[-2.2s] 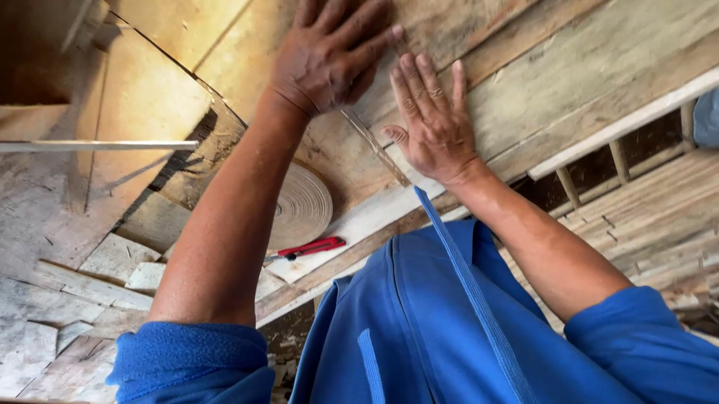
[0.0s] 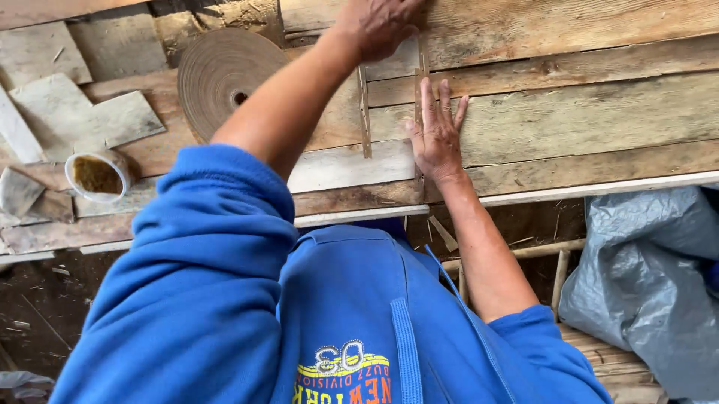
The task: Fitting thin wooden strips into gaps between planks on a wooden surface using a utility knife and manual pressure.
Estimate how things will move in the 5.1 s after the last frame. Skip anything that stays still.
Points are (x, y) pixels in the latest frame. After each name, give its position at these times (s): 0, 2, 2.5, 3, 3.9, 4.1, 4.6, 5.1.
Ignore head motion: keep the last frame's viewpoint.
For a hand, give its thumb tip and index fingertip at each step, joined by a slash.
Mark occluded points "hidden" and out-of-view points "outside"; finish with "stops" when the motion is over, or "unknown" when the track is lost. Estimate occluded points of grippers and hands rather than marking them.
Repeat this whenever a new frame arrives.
right hand: (409, 121)/(429, 82) (424, 104)/(428, 70) (421, 109)/(424, 87) (437, 176)/(455, 142) (474, 174)/(486, 147) (458, 163)/(469, 138) (319, 119)/(319, 86) (205, 60)/(204, 10)

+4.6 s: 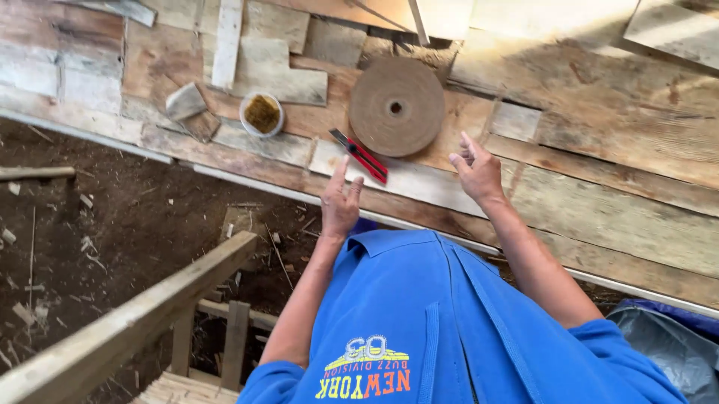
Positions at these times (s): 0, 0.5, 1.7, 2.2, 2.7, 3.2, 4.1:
bundle of thin wood veneer scraps: (413, 13) (413, 13) outside (397, 12) outside outside outside
long brown veneer strip: (376, 12) (376, 12) (376, 12) outside outside outside outside
left hand: (363, 177)/(349, 156) (321, 121)/(320, 105) outside/(358, 7) outside/(361, 4) outside outside outside
right hand: (454, 159)/(464, 136) (408, 87)/(427, 59) outside outside outside outside outside

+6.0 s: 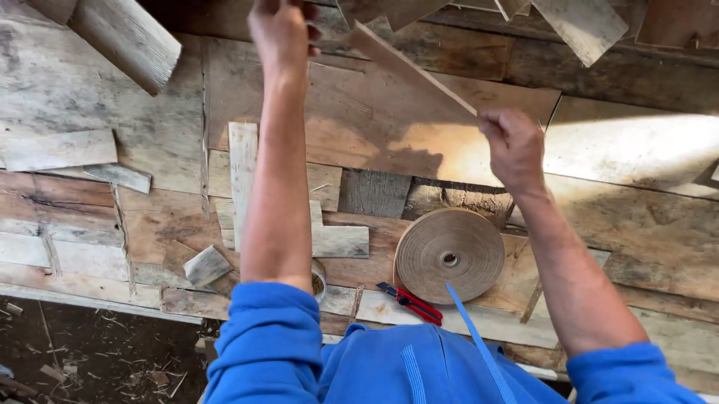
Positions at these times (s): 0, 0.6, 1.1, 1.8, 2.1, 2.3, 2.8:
right hand: (480, 118)/(476, 112) (504, 86)/(501, 80) (499, 219)/(504, 206) (553, 185)/(571, 166) (544, 139)/(570, 111) (540, 142)/(562, 112) (525, 140)/(543, 140)

